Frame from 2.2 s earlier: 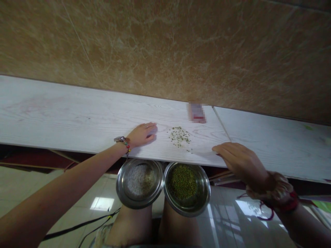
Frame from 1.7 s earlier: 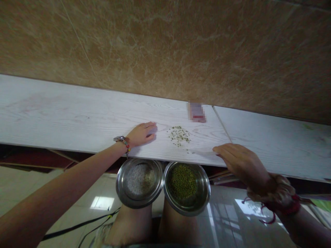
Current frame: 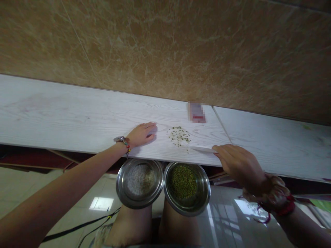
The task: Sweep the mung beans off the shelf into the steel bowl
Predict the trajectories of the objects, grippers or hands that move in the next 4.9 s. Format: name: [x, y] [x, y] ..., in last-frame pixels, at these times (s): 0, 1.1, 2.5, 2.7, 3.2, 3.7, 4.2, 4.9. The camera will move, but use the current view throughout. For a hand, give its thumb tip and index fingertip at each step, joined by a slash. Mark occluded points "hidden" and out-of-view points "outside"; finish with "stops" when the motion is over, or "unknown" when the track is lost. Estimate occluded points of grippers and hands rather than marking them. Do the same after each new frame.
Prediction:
clear plastic scraper: [203, 149] [199, 158] [194, 144] [195, 144] [200, 149] [200, 152] [200, 152] [195, 153]
right hand: [219, 152]/[211, 151] [219, 160]/[211, 160] [209, 145]/[200, 145] [209, 145]/[202, 145] [219, 151]/[209, 150] [218, 154]/[209, 154] [217, 154]/[208, 153] [213, 154]/[204, 154]

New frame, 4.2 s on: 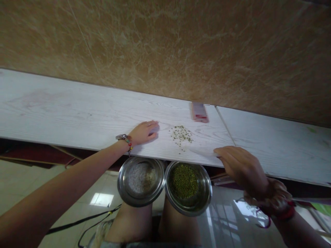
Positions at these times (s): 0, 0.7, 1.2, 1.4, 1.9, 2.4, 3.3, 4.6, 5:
clear plastic scraper: [203, 152] [198, 153] [199, 153] [200, 153] [199, 158] [196, 150] [200, 134] [211, 151] [214, 156]
right hand: [221, 154]/[211, 154] [217, 154]/[207, 154] [217, 154]/[209, 154] [219, 154]/[211, 154] [220, 161]/[211, 162] [212, 150]/[205, 149] [212, 134]/[208, 133] [232, 157]/[219, 153] [236, 163]/[224, 161]

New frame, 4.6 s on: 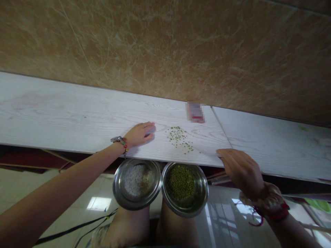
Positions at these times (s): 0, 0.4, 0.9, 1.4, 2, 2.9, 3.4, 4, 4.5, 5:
clear plastic scraper: [207, 152] [209, 157] [207, 166] [208, 161] [204, 164] [203, 162] [204, 155] [201, 155] [201, 159] [195, 161]
right hand: [227, 157]/[214, 153] [231, 163]/[219, 161] [231, 173]/[216, 170] [231, 166]/[219, 164] [228, 170]/[214, 167] [226, 169]/[212, 166] [224, 158]/[212, 158] [220, 160]/[210, 160] [223, 162]/[212, 162] [214, 165]/[206, 166]

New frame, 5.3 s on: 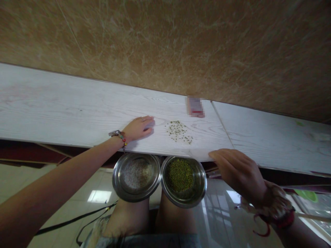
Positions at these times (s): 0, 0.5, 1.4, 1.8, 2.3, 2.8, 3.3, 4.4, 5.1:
clear plastic scraper: [198, 156] [199, 155] [204, 152] [203, 146] [203, 152] [202, 153] [201, 153] [199, 155] [194, 158]
right hand: [219, 159]/[208, 160] [223, 161]/[210, 160] [226, 156]/[215, 155] [222, 152]/[210, 151] [226, 157]/[212, 154] [225, 159]/[212, 157] [225, 159]/[212, 157] [221, 160]/[210, 160] [214, 161]/[204, 163]

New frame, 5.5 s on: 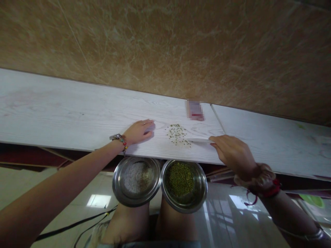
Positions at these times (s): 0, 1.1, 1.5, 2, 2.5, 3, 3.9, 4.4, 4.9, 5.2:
clear plastic scraper: [200, 141] [202, 144] [199, 152] [199, 153] [198, 152] [200, 164] [207, 161] [206, 163] [205, 162] [202, 160]
right hand: [213, 142]/[207, 141] [217, 146]/[211, 145] [218, 156]/[209, 156] [218, 157]/[208, 156] [219, 156]/[208, 155] [222, 170]/[208, 167] [232, 168]/[217, 164] [229, 169]/[213, 165] [229, 169]/[212, 162] [224, 166]/[211, 165]

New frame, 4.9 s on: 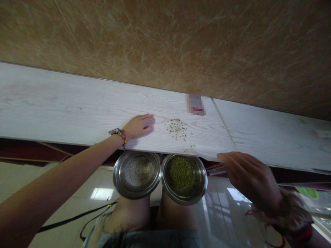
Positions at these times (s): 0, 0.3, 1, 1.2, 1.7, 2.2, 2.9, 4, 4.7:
clear plastic scraper: [206, 156] [203, 154] [203, 154] [201, 151] [204, 151] [200, 153] [196, 156] [208, 151] [210, 155]
right hand: [230, 163]/[213, 156] [226, 159]/[212, 159] [226, 158]/[214, 157] [223, 156]/[211, 155] [228, 157]/[215, 156] [223, 157]/[210, 157] [215, 160]/[205, 160] [233, 157]/[220, 155] [235, 162]/[222, 159]

